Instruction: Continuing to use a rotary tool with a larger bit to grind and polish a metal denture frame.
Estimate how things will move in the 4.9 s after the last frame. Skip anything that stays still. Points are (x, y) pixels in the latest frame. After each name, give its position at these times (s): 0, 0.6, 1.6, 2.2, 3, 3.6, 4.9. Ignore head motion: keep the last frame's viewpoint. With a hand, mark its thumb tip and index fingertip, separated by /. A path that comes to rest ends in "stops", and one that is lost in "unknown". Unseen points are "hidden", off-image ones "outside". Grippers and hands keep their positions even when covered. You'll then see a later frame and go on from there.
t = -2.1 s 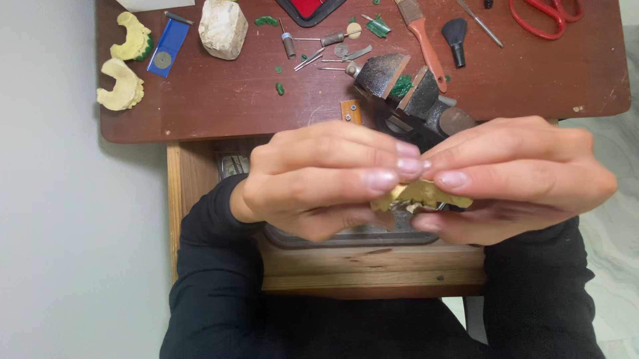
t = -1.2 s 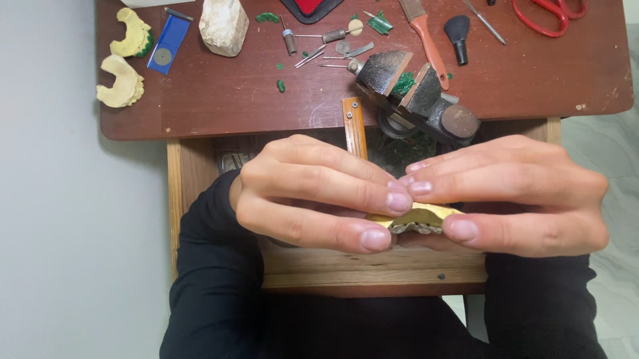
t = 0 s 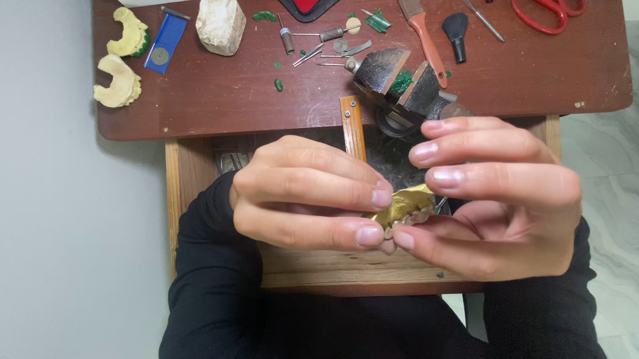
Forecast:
yellow plaster dental model: (405, 204) (415, 211) (406, 215) (399, 214) (403, 202) (387, 195) (381, 131)
silver metal denture frame: (411, 219) (396, 227) (404, 234) (395, 240) (400, 228) (396, 218) (377, 153)
left hand: (380, 230)/(375, 229) (359, 238)/(369, 249) (356, 225)/(355, 232) (368, 237)/(351, 234) (360, 218)/(362, 228) (359, 195)/(357, 196) (372, 122)/(377, 105)
right hand: (386, 218)/(442, 190) (447, 222)/(439, 235) (457, 233)/(462, 242) (449, 217)/(435, 225) (444, 210)/(441, 206) (415, 215)/(415, 182) (397, 132)/(411, 101)

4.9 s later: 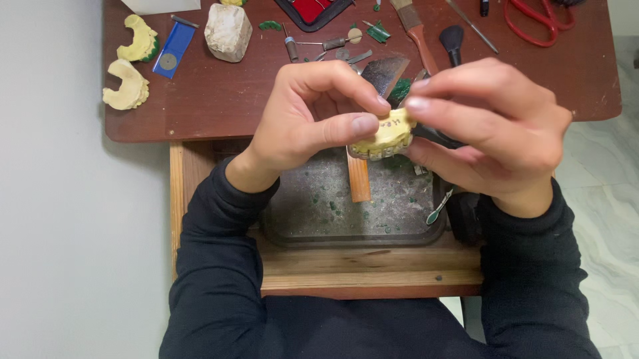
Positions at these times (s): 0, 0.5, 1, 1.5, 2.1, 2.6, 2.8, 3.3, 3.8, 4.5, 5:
yellow plaster dental model: (383, 133) (386, 114) (389, 102) (396, 117) (393, 105) (396, 109) (394, 115) (402, 117) (390, 73) (392, 98) (384, 109)
silver metal denture frame: (379, 153) (389, 128) (385, 119) (389, 134) (390, 119) (396, 122) (393, 128) (402, 133) (390, 89) (405, 111) (387, 105)
left hand: (375, 123)/(380, 108) (381, 114)/(389, 99) (369, 113)/(386, 80) (383, 130)/(396, 104) (375, 113)/(390, 85) (386, 132)/(396, 101) (380, 133)/(396, 105) (387, 131)/(404, 116) (366, 61)/(378, 60) (368, 141)/(368, 107) (374, 139)/(367, 116)
right hand: (398, 133)/(411, 105) (406, 108)/(412, 90) (399, 124)/(415, 103) (396, 140)/(419, 117) (399, 128)/(421, 99) (405, 127)/(416, 92) (408, 131)/(412, 103) (408, 128)/(413, 104) (412, 63)/(412, 55) (408, 78)/(414, 68) (422, 90)/(413, 86)

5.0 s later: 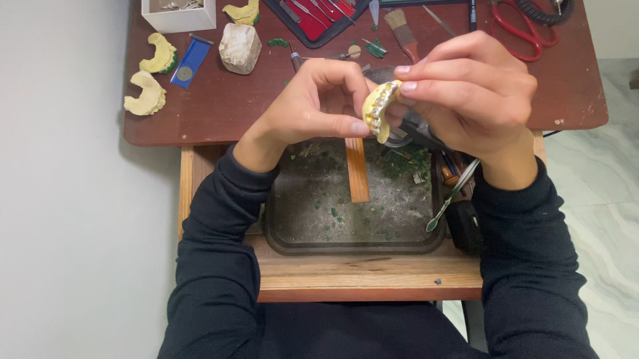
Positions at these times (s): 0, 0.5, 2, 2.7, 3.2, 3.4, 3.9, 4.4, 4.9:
yellow plaster dental model: (377, 110) (374, 102) (216, 81) stops
silver metal denture frame: (380, 105) (386, 99) (449, 78) (436, 62) (432, 71) stops
small grey abrasive disc: (343, 67) (343, 67) (343, 67) (343, 67) (331, 64) (327, 64) (317, 61) (310, 42) hidden
left hand: (369, 135)/(363, 115) (382, 123)/(384, 68) (218, 98)/(196, 38) (327, 66)/(323, 59) (335, 68)/(337, 64) (331, 69)/(329, 63) (310, 56)/(310, 58) (307, 40)/(297, 44) (337, 74)/(334, 67)
right hand: (410, 91)/(402, 88) (378, 114)/(398, 91) (433, 92)/(486, 82) (430, 69)/(458, 62) (424, 79)/(454, 74) stops

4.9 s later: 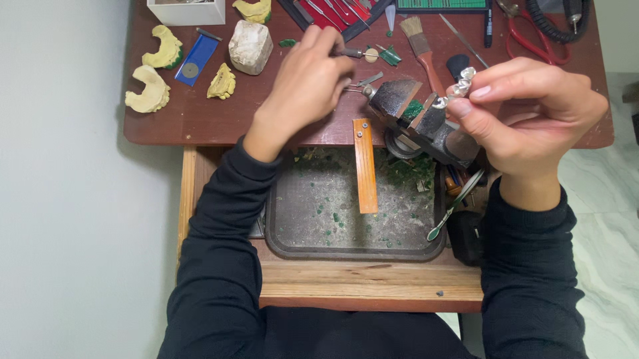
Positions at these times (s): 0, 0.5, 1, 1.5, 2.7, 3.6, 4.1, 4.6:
silver metal denture frame: (457, 88) (461, 88) (465, 88) (475, 83) (471, 86) (428, 136) (427, 143) (427, 148)
small grey sandpaper strip: (371, 78) (350, 63) (347, 72) (342, 92) stops
left hand: (349, 79)/(346, 72) (339, 69)/(335, 64) (326, 72)/(324, 78) (328, 49)/(336, 49) (321, 78)/(321, 72) (409, 160)/(410, 152) (410, 171)/(409, 155) (400, 162)/(400, 157)
right hand: (445, 97)/(478, 95) (448, 97)/(484, 96) (452, 96)/(489, 94) (466, 88)/(501, 91) (465, 89)/(492, 90) (410, 170)/(419, 155) (416, 166)/(420, 163) (414, 170)/(426, 168)

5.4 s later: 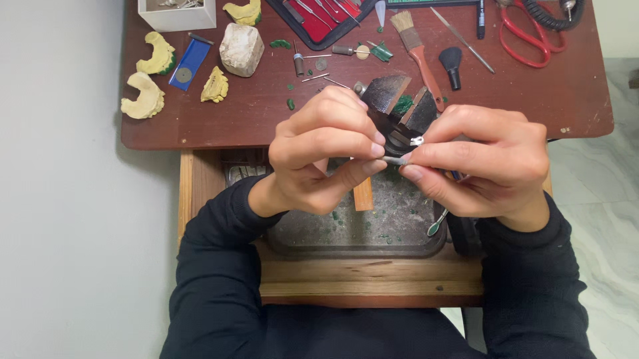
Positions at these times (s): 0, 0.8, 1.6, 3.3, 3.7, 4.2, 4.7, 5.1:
silver metal denture frame: (416, 141) (412, 143) (481, 62) (477, 87) stops
corded rotary tool handpiece: (568, 4) (568, 4) hidden hidden (509, 156) (441, 182) (436, 169) (450, 151)
left hand: (379, 162)/(374, 155) (394, 174)/(393, 163) (325, 135)/(333, 131) (421, 178)/(409, 144) (422, 175)/(449, 137) (400, 179)/(408, 171) (402, 141)/(406, 152) (413, 133)/(412, 134)
right hand: (403, 162)/(414, 159) (399, 179)/(404, 163) (476, 80)/(490, 68) unknown

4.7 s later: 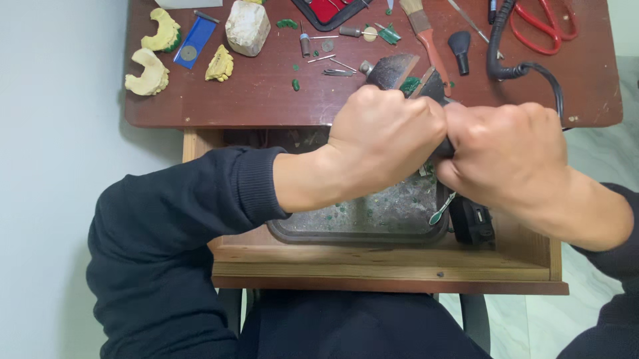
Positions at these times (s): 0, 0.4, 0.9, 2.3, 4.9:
corded rotary tool handpiece: (442, 148) (457, 127) (462, 130) (459, 140) hidden
grey-tipped polishing bit: hidden hidden (362, 141) (366, 113) hidden
thin metal burr bit: hidden hidden (335, 97) (341, 64) hidden
left hand: (408, 121)/(413, 132) (421, 109)/(420, 109) (315, 88)/(311, 100) (364, 123)/(369, 106) (476, 59)/(504, 57)
right hand: (458, 153)/(467, 138) (472, 149)/(495, 141) (502, 158)/(502, 145) (478, 148)/(478, 142) outside

